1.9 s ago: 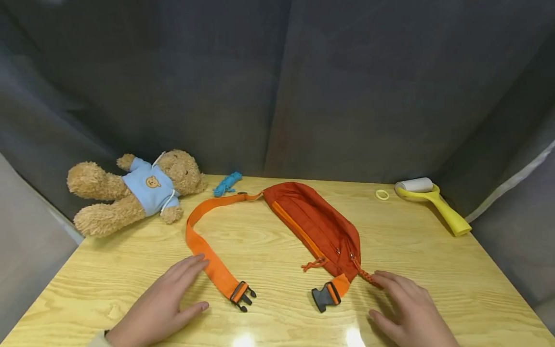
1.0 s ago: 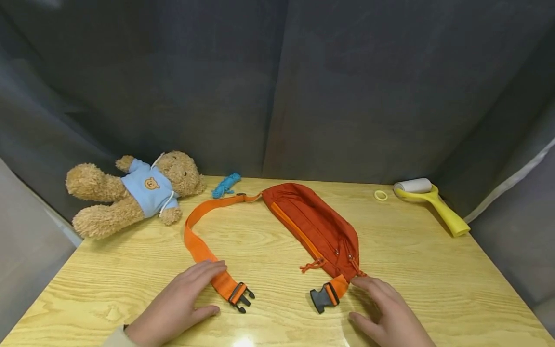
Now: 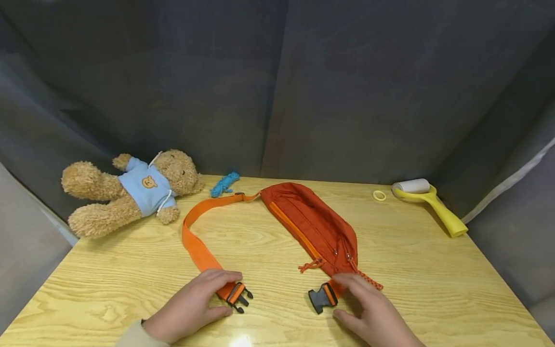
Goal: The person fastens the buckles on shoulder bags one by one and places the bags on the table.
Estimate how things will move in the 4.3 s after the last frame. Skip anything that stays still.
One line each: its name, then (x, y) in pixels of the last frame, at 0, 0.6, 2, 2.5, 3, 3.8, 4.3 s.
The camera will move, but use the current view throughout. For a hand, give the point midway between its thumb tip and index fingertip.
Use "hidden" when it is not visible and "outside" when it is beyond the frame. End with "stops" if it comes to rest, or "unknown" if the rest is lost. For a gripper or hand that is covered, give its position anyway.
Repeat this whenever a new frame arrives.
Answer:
left hand: (249, 290) (254, 291) (255, 294) (256, 294) (258, 289) (264, 290) (266, 289)
right hand: (337, 291) (330, 295) (315, 294) (315, 292) (316, 289) (312, 289) (310, 288)

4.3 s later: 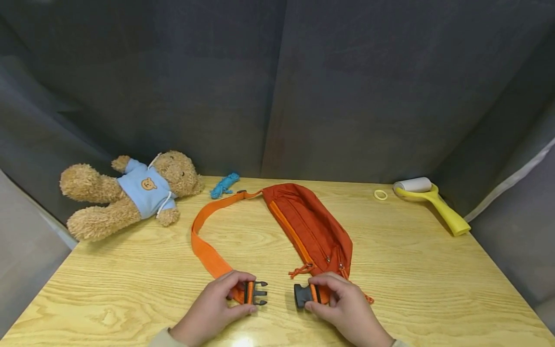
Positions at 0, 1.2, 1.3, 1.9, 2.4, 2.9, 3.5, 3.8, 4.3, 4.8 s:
left hand: (267, 291) (274, 292) (275, 292) (275, 293) (276, 292) (279, 293) (281, 293) (282, 294) stops
right hand: (312, 290) (308, 294) (309, 294) (307, 294) (305, 295) stops

